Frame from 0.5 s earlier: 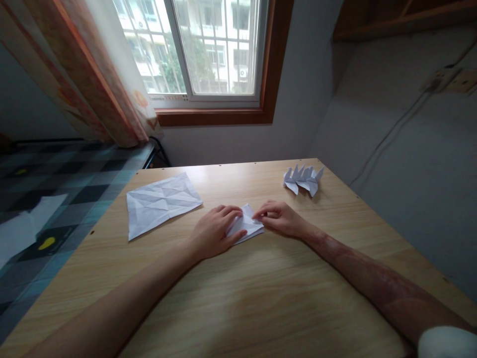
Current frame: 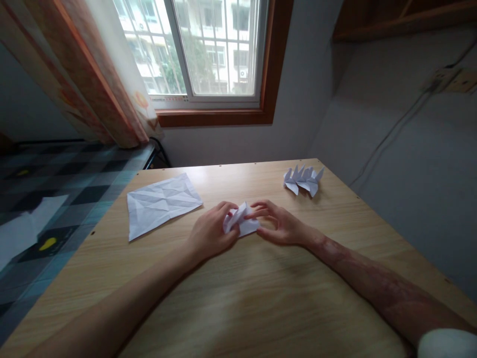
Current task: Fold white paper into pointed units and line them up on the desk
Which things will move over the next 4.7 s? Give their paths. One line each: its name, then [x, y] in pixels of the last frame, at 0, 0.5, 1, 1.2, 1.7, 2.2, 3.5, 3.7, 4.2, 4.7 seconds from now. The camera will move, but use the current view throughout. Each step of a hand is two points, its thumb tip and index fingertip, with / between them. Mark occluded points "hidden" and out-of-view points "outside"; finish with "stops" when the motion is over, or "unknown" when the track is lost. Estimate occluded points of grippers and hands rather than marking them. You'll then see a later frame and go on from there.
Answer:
small folded white paper: [243, 221] [233, 214] [231, 213] [229, 213] [230, 214] [230, 216] [233, 216] [233, 216] [233, 222] [237, 226]
left hand: [234, 227]/[240, 215] [223, 210]/[226, 209] [222, 203]/[219, 204] [221, 202]/[213, 204] [227, 205]/[225, 199] [233, 209]/[230, 206] [223, 212]/[225, 210] [222, 221]/[226, 214] [228, 214]/[229, 214] [232, 213]/[228, 219]
right hand: [258, 232]/[249, 210] [254, 242]/[241, 235] [255, 245]/[240, 234] [254, 247]/[238, 232] [252, 249]/[236, 237] [252, 251]/[236, 241] [255, 244]/[245, 243] [255, 244]/[244, 243] [256, 241]/[241, 219] [252, 240]/[236, 226]

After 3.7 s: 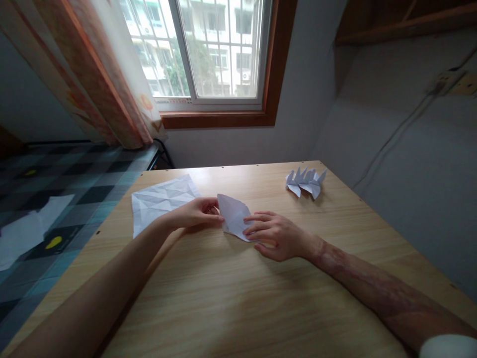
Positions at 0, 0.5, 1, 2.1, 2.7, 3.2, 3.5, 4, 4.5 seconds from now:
small folded white paper: [235, 218] [235, 224] [239, 227] [240, 231] [242, 237] [243, 236] [241, 224] [243, 225] [244, 220]
left hand: [224, 222]/[228, 215] [230, 216]/[231, 216] [234, 214]/[230, 220] [237, 227]/[228, 228] [233, 236]/[240, 231] [238, 225]/[236, 229] [236, 222]/[234, 195] [237, 227]/[242, 221] [236, 230]/[242, 221]
right hand: [257, 246]/[246, 244] [258, 243]/[243, 221] [253, 241]/[238, 227] [254, 240]/[244, 235] [256, 232]/[249, 230] [254, 235]/[252, 226] [255, 237]/[244, 230] [253, 257]/[241, 229] [252, 243]/[246, 230]

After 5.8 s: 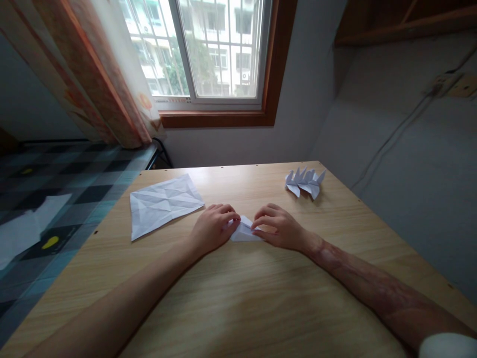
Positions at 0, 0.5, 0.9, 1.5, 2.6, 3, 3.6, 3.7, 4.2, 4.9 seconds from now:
small folded white paper: [244, 230] [246, 227] [244, 223] [241, 222] [242, 220] [241, 219] [237, 217] [236, 215] [236, 217] [244, 221]
left hand: [237, 221]/[240, 223] [234, 226]/[247, 217] [240, 232]/[246, 221] [240, 240]/[242, 225] [233, 232]/[242, 225] [238, 226]/[235, 230] [228, 213]/[225, 215] [225, 210]/[222, 213] [228, 213]/[225, 213] [236, 213]/[240, 216]
right hand: [253, 233]/[253, 231] [259, 225]/[251, 228] [258, 228]/[246, 221] [255, 239]/[247, 219] [255, 233]/[248, 220] [256, 230]/[256, 214] [254, 244]/[242, 234] [254, 244]/[243, 234] [251, 256]/[238, 240] [249, 248]/[242, 229]

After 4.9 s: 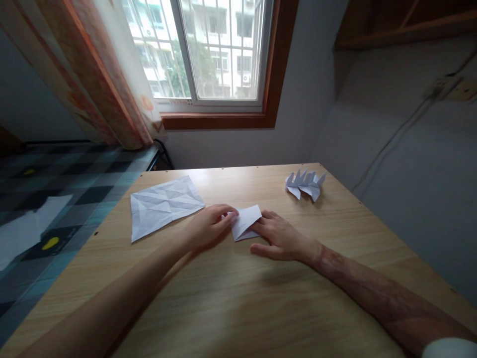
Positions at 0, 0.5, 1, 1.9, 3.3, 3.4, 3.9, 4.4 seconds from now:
left hand: [237, 215]/[241, 218] [235, 220]/[239, 221] [235, 221]/[243, 220] [238, 220]/[233, 208] [232, 218]/[234, 221] [234, 220]/[239, 222] [243, 240]/[250, 214] [242, 227]/[244, 230]
right hand: [250, 250]/[242, 231] [249, 251]/[241, 227] [249, 243]/[246, 228] [250, 246]/[240, 225] [253, 238]/[240, 223] [253, 237]/[240, 222] [255, 230]/[246, 215] [255, 228]/[253, 231]

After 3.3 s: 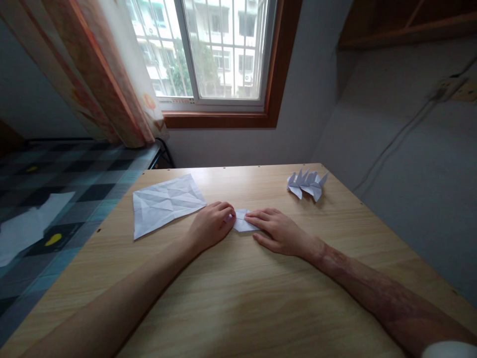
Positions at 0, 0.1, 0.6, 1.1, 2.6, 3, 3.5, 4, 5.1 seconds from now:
left hand: [234, 217]/[236, 220] [236, 219]/[240, 221] [245, 239]/[252, 213] [244, 226]/[246, 229] [244, 232]/[252, 230] [246, 235]/[252, 231] [246, 232]/[250, 230] [245, 233]/[250, 231] [243, 232]/[247, 226]
right hand: [255, 237]/[242, 221] [255, 236]/[242, 221] [257, 229]/[248, 214] [256, 227]/[255, 231] [258, 226]/[251, 219] [259, 226]/[250, 215] [259, 229]/[247, 225] [256, 232]/[247, 226] [260, 227]/[249, 223]

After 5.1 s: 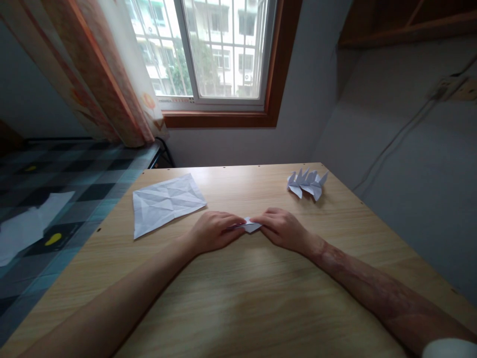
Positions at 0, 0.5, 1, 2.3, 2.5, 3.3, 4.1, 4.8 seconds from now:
left hand: [243, 231]/[247, 225] [245, 222]/[248, 222] [240, 218]/[241, 212] [244, 226]/[247, 228] [243, 226]/[251, 227] [240, 240]/[249, 236] [242, 242]/[249, 236] [244, 239]/[252, 229]
right hand: [260, 226]/[249, 223] [259, 228]/[253, 215] [257, 221]/[252, 217] [256, 226]/[256, 229] [257, 224]/[252, 224] [265, 230]/[266, 235] [261, 223]/[250, 217] [260, 230]/[246, 226]

